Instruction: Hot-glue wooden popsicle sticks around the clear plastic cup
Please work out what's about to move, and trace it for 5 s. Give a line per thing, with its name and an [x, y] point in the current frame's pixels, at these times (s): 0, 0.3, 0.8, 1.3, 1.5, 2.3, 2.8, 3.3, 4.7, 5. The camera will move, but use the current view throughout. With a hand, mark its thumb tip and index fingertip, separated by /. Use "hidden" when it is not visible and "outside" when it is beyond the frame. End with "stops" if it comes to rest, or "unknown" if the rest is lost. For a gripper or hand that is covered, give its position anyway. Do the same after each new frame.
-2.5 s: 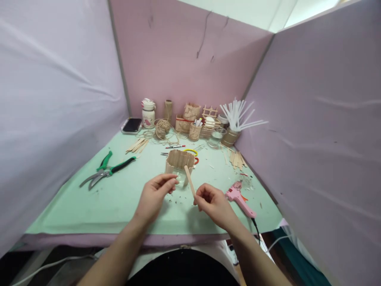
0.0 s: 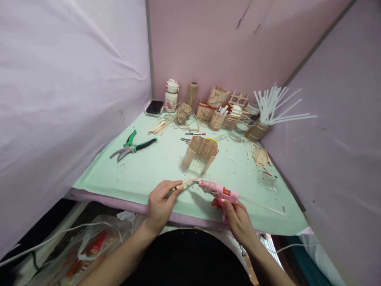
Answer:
pink hot glue gun: [221, 193] [220, 192] [219, 194] [218, 194] [218, 194] [224, 191] [227, 189] [230, 196] [230, 192] [230, 191]
wooden popsicle stick: [185, 184] [185, 185] [187, 185] [187, 185] [187, 185] [187, 185] [189, 185] [193, 191] stops
left hand: [181, 187]/[183, 183] [181, 187]/[183, 184] [182, 187]/[183, 184] [182, 188]/[184, 184] [182, 187]/[184, 184] [182, 187]/[183, 184] [182, 188]/[184, 185] [186, 197]/[192, 194] stops
right hand: [223, 196]/[212, 204] [222, 194]/[213, 207] [220, 196]/[211, 210] [219, 196]/[212, 211] [220, 196]/[213, 211] [225, 192]/[220, 207] [226, 190]/[223, 204] [230, 197]/[223, 216] [230, 193]/[225, 211] [231, 192]/[226, 211]

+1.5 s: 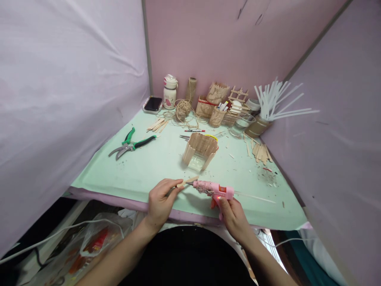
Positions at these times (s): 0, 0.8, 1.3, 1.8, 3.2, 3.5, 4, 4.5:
pink hot glue gun: [218, 191] [224, 187] [227, 185] [230, 192] [230, 189] [230, 188] [232, 185] [233, 184]
wooden popsicle stick: [186, 183] [187, 182] [189, 182] [193, 188] stops
left hand: [182, 185]/[183, 182] [181, 184]/[183, 182] [181, 185]/[184, 183] [186, 195]/[192, 191] stops
right hand: [220, 193]/[213, 208] [225, 189]/[220, 204] [226, 187]/[223, 200] [230, 193]/[222, 212] [230, 190]/[225, 208] [230, 188]/[226, 207] [232, 185]/[227, 204] [232, 184]/[228, 202]

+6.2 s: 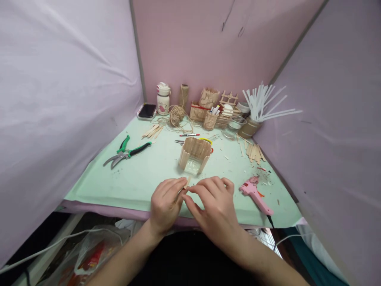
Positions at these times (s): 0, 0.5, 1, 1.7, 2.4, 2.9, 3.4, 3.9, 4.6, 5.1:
wooden popsicle stick: [186, 185] [190, 180] [192, 165] [187, 164] stops
left hand: [185, 188]/[188, 182] [188, 184]/[193, 178] [182, 161]/[196, 145] [182, 159]/[187, 160] stops
right hand: [188, 191]/[190, 193] [191, 182]/[192, 187] [199, 159]/[201, 162] [194, 156]/[197, 160] [193, 155]/[195, 159] [193, 153]/[195, 158] [192, 154]/[195, 158] [193, 154]/[194, 157] [194, 159]/[193, 155] [193, 153]/[195, 158]

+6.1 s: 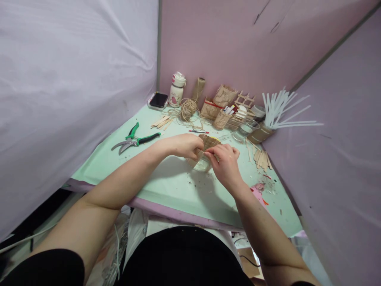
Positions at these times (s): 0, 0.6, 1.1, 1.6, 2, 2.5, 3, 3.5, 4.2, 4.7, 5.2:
left hand: [195, 156]/[197, 156] [195, 159]/[209, 145] [193, 162]/[213, 142] [195, 161]/[213, 146] [193, 163]/[200, 136] [195, 165]/[196, 146] [195, 166]/[195, 153] [195, 168]/[196, 152] [195, 168]/[198, 147] [196, 169]/[201, 148] [201, 168]/[210, 147]
right hand: [206, 150]/[204, 156] [238, 158]/[235, 156] [224, 170]/[221, 165] [222, 170]/[220, 166] [220, 170]/[219, 162] [207, 171]/[218, 150] [208, 170]/[218, 150] [206, 171]/[217, 151] [205, 172]/[217, 152] [207, 172]/[223, 152] [204, 176]/[224, 156]

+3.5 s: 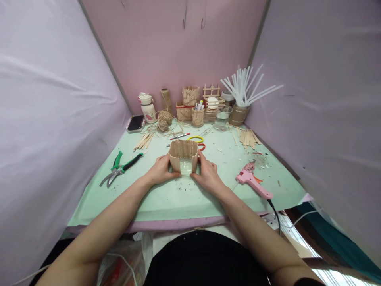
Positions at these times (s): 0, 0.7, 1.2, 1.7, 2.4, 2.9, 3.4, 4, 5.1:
clear plastic cup covered with popsicle sticks: [184, 157] [184, 157] [179, 159] [177, 163] [177, 163] [178, 163] [181, 161] stops
left hand: [181, 174]/[179, 158] [180, 174]/[179, 154] [177, 176]/[179, 154] [178, 174]/[182, 151] [177, 178]/[184, 151] [178, 179]/[185, 152] [177, 179]/[180, 154] [180, 179]/[179, 148] [178, 178]/[180, 149]
right hand: [193, 173]/[197, 150] [192, 174]/[196, 151] [188, 174]/[195, 151] [186, 179]/[194, 155] [187, 179]/[194, 154] stops

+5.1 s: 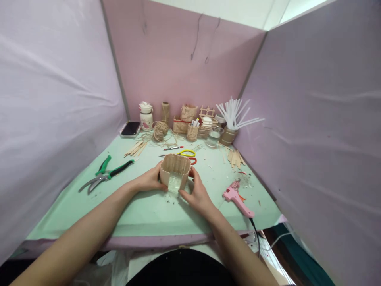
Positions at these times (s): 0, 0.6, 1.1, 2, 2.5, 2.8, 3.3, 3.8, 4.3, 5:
pink hot glue gun: [235, 197] [235, 197] [235, 197] [235, 197] [235, 197] [235, 197] [235, 197] [235, 197] [235, 196] [203, 207]
wooden popsicle stick: hidden hidden hidden [228, 159] [199, 200] [183, 197] [156, 201] [153, 202] [155, 205] [159, 210]
left hand: [170, 190]/[175, 160] [163, 185]/[172, 161] [158, 184]/[165, 157] [146, 161]/[143, 151] [176, 202]/[179, 200] [163, 196]/[165, 196] [142, 207]/[142, 203] [145, 211]/[145, 204] [148, 215]/[149, 209] [156, 231]/[160, 224]
right hand: [181, 191]/[190, 165] [239, 158]/[240, 156] [228, 159]/[230, 157] [220, 161]/[220, 166] [187, 200]/[182, 200] [187, 201]/[184, 190] [207, 191]/[204, 192] [242, 192]/[247, 206] [230, 201]/[238, 200] [204, 210]/[199, 221]

